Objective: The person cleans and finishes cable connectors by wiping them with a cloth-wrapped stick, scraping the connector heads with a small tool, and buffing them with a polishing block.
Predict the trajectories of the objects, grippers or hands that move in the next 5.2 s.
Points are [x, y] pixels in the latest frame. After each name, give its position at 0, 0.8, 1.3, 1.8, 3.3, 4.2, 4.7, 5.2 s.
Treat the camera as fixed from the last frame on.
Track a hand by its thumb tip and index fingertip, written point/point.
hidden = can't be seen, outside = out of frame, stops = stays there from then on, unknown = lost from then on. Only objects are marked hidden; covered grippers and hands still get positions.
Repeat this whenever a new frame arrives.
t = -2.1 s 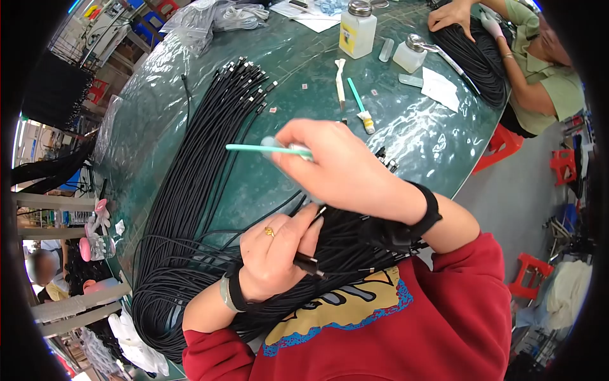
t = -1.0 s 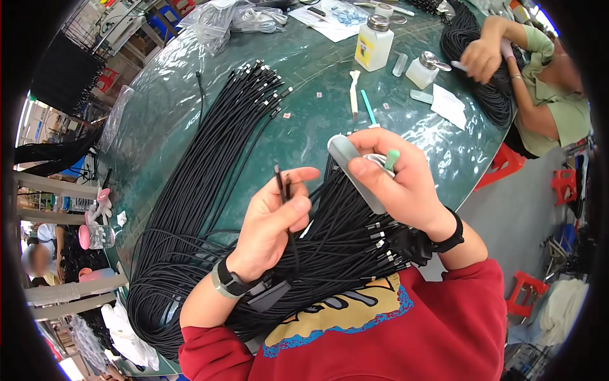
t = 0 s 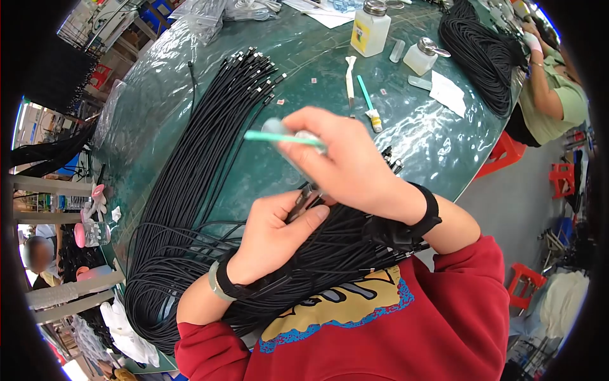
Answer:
green cloth-wrapped stick: [289, 139] [301, 159] [289, 146] [353, 176] [366, 189] [365, 117] [359, 177] [291, 140]
gray polishing block: [280, 132] [285, 146] [285, 129] [328, 182] [338, 165] [349, 149] [325, 180] [278, 130]
pair of black cables: [301, 204] [300, 198] [311, 204] [284, 191] [271, 192] [279, 189] [293, 189] [312, 205]
left hand: [320, 212]/[326, 200] [317, 206]/[319, 217] [323, 212]/[326, 217] [292, 184]/[311, 198] [278, 187]/[306, 208] [299, 186]/[319, 175] [294, 193]/[311, 192] [317, 210]/[325, 208]
right hand: [293, 146]/[293, 134] [300, 155]/[294, 143] [301, 143]/[299, 127] [328, 175]/[321, 160] [339, 181]/[340, 162] [343, 132]/[337, 122] [325, 184]/[315, 162] [293, 147]/[287, 129]

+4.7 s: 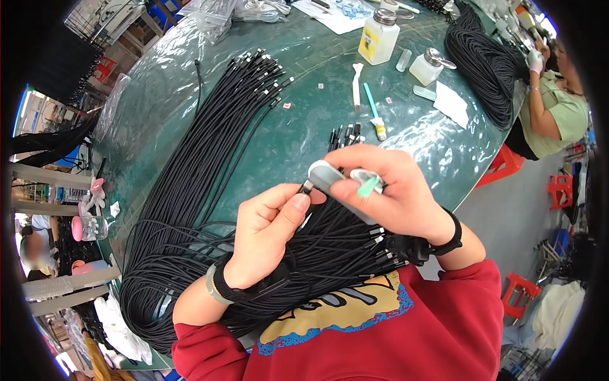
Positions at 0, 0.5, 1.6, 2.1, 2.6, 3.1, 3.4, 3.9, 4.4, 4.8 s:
green cloth-wrapped stick: [369, 185] [303, 146] [352, 214] [345, 190] [337, 194] [374, 193] [312, 190] [296, 137] [389, 114] [401, 105]
gray polishing block: [336, 187] [290, 134] [325, 189] [322, 164] [311, 165] [347, 169] [304, 166] [304, 133] [384, 133] [388, 133]
pair of black cables: [302, 194] [319, 210] [305, 199] [317, 203] [312, 198] [307, 194] [318, 204] [333, 217] hidden hidden
left hand: [303, 198]/[319, 197] [324, 216]/[332, 214] [297, 192]/[316, 207] [316, 211]/[323, 221] [308, 198]/[321, 223] [297, 193]/[316, 207] [309, 198]/[323, 206] [332, 224]/[332, 216] [306, 216]/[299, 176] [222, 176]/[215, 165]
right hand: [336, 191]/[327, 168] [304, 152]/[299, 134] [328, 198]/[322, 182] [328, 172]/[324, 153] [310, 174]/[306, 148] [348, 182]/[343, 159] [316, 178]/[310, 157] [310, 145]/[312, 131] [388, 129]/[389, 124] [393, 112]/[393, 100]

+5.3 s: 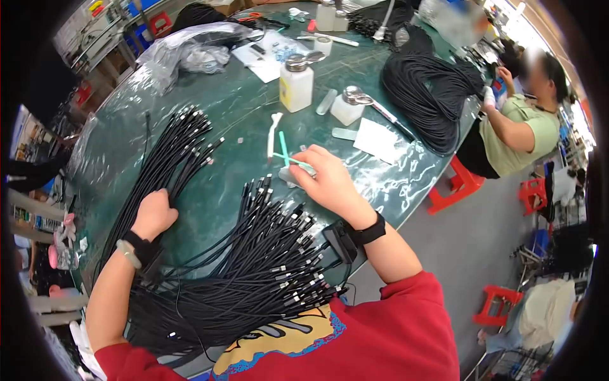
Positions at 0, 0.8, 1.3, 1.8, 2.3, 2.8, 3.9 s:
green cloth-wrapped stick: [296, 162] [307, 160] [172, 172] [146, 264] [119, 239] [119, 183] [150, 218]
handful of black cables: [171, 195] [138, 192] [174, 269] [149, 267] [161, 266] [172, 266] [167, 284]
left hand: [167, 213]/[163, 205] [140, 189]/[145, 200] [180, 282]/[194, 292] [173, 275]/[188, 285] [187, 274]/[200, 284] [192, 277]/[204, 289] [179, 306]/[196, 314]
right hand: [299, 169]/[300, 160] [294, 162]/[295, 160] [164, 204]/[165, 196] [139, 239]/[139, 222] [120, 240]/[130, 223] [111, 218]/[126, 200] [138, 251]/[161, 264]

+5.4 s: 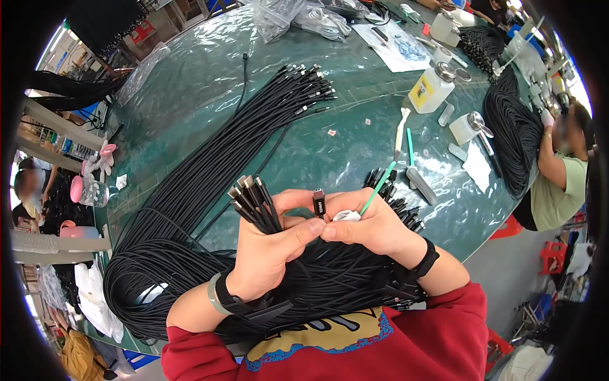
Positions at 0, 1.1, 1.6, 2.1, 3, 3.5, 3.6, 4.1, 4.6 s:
green cloth-wrapped stick: [376, 191] [367, 191] [357, 186] [354, 189] [360, 187] [356, 197] [361, 185] [369, 192] [361, 193]
handful of black cables: [265, 215] [271, 209] [268, 209] [258, 200] [263, 207] [257, 195] [260, 193] [268, 198] [263, 204]
left hand: [315, 229]/[312, 197] [317, 220]/[314, 197] [316, 220]/[313, 198] [291, 195]/[307, 204] [319, 227]/[313, 203] [281, 191]/[310, 188] [276, 182]/[312, 180] [288, 186]/[313, 174] [315, 213]/[316, 200]
right hand: [323, 231]/[318, 231] [316, 240]/[330, 233] [319, 236]/[332, 237] [327, 240]/[322, 246] [324, 242]/[327, 242] [310, 245]/[320, 238] [317, 229]/[327, 228] [318, 216]/[314, 219] [319, 224]/[310, 232]

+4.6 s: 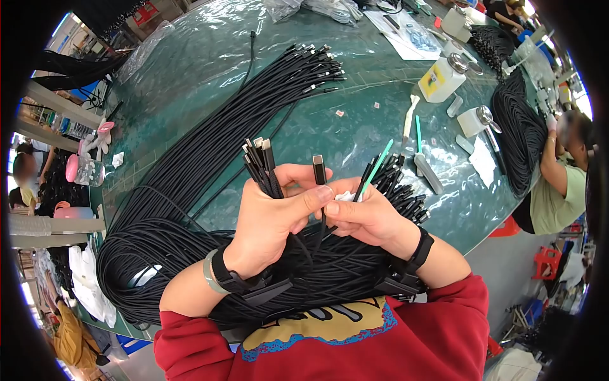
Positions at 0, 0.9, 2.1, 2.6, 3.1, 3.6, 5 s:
green cloth-wrapped stick: [374, 172] [375, 174] [388, 196] [382, 193] [377, 183] [380, 187] [381, 187]
left hand: [326, 190]/[325, 177] [313, 176]/[324, 161] [321, 184]/[320, 169] [323, 188]/[320, 171] [313, 178]/[325, 165] [296, 161]/[315, 150] [320, 192]/[312, 170]
right hand: [329, 203]/[318, 211] [325, 205]/[327, 200] [326, 210]/[320, 206] [318, 218]/[329, 216] [319, 207]/[335, 207] [320, 204]/[314, 200] [316, 212]/[330, 216]

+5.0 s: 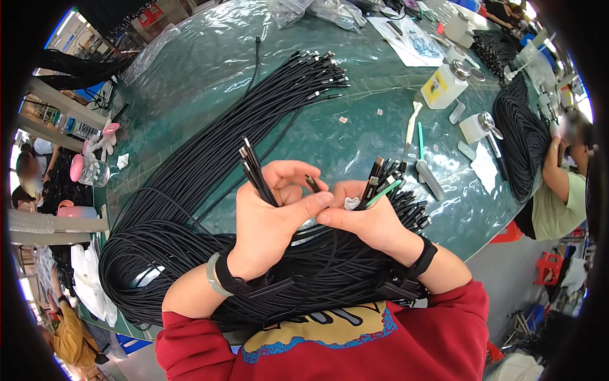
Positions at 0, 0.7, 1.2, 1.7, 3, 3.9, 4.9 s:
green cloth-wrapped stick: [383, 193] [382, 194] [380, 193] [387, 200] [374, 203] [381, 191] [383, 192]
handful of black cables: [264, 187] [274, 181] [364, 192] [371, 196] [358, 201] [361, 194] [363, 194]
left hand: [323, 197]/[315, 176] [313, 180]/[328, 175] [316, 177]/[326, 165] [326, 193]/[325, 177] [297, 158]/[318, 188] [329, 197]/[327, 184] [329, 196]/[322, 182]
right hand: [319, 217]/[333, 221] [321, 215]/[321, 209] [319, 212]/[323, 206] [327, 218]/[318, 213] [313, 231]/[335, 225] [320, 219]/[314, 207] [319, 222]/[319, 207]

